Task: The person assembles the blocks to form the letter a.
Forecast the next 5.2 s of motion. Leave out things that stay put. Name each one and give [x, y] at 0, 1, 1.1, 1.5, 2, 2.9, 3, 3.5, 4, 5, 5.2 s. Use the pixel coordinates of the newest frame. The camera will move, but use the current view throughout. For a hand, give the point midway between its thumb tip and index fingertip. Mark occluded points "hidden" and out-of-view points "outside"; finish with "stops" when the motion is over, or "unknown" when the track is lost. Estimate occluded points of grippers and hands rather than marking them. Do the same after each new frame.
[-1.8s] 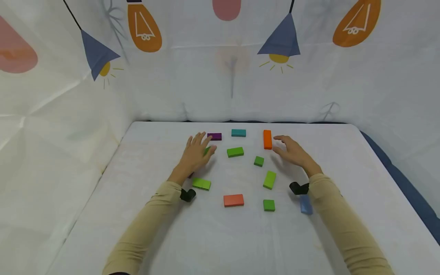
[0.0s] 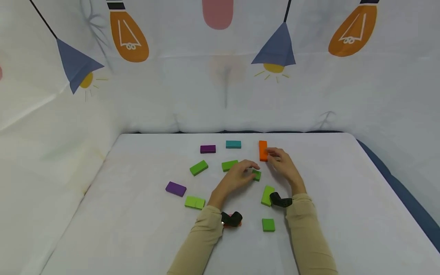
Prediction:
orange rectangular block: [263, 150] [263, 150] [263, 150] [262, 151] [261, 152] [259, 153] [259, 153] [258, 153] [257, 153] [254, 155] [254, 156]
right hand: [269, 154] [268, 155] [268, 155] [268, 155] [267, 156] [265, 157] [265, 157] [265, 156] [263, 158] [260, 161] unknown

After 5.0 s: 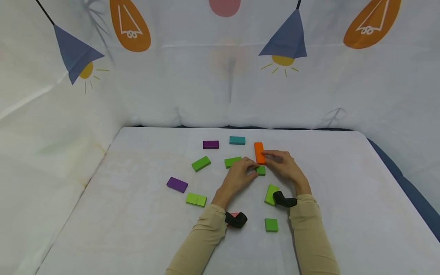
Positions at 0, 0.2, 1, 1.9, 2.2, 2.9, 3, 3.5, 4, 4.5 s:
left hand: [260, 172] [260, 171] [260, 172] [260, 172] [260, 172] [261, 171] [261, 171] [258, 165] [242, 159] [238, 161]

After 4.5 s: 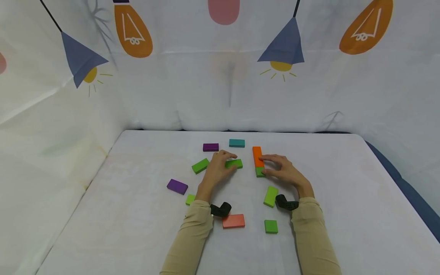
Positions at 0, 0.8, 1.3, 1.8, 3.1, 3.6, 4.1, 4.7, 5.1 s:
green rectangular block: [234, 164] [235, 164] [235, 164] [236, 165] [244, 168] [245, 169] [246, 170] stops
left hand: [237, 163] [238, 164] [238, 164] [239, 165] [248, 168] [249, 169] [249, 171] stops

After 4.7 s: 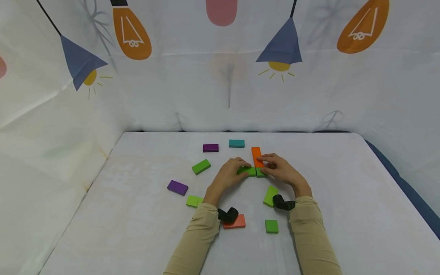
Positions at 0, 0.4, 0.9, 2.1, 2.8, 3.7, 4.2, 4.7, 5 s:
left hand: [251, 172] [251, 173] [251, 173] [252, 173] [245, 169] [204, 163] [204, 166] stops

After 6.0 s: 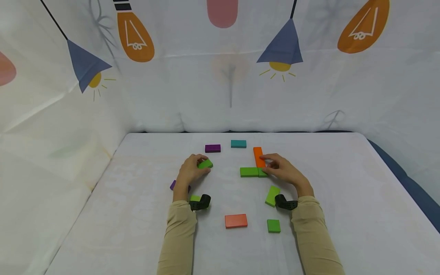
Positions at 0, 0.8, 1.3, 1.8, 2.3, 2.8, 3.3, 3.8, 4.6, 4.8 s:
green rectangular block: [205, 165] [215, 165] [217, 165] [222, 166] [227, 170] [229, 171] [231, 172] stops
left hand: [209, 165] [218, 164] [223, 166] [226, 167] [232, 171] [234, 172] [237, 174] [237, 174] [239, 174] [241, 174]

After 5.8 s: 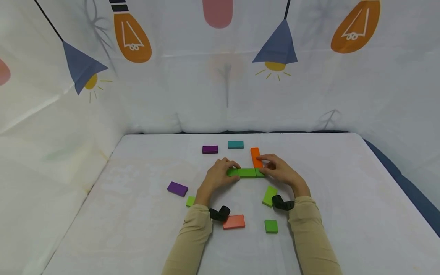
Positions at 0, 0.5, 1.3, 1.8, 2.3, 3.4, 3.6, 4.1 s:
teal rectangular block: [236, 144] [236, 144] [236, 144] [236, 144] [236, 144] [240, 147] [241, 148] [243, 150]
left hand: [240, 175] [240, 175] [241, 171] [232, 153] [236, 144] [241, 147] [242, 149] [244, 151]

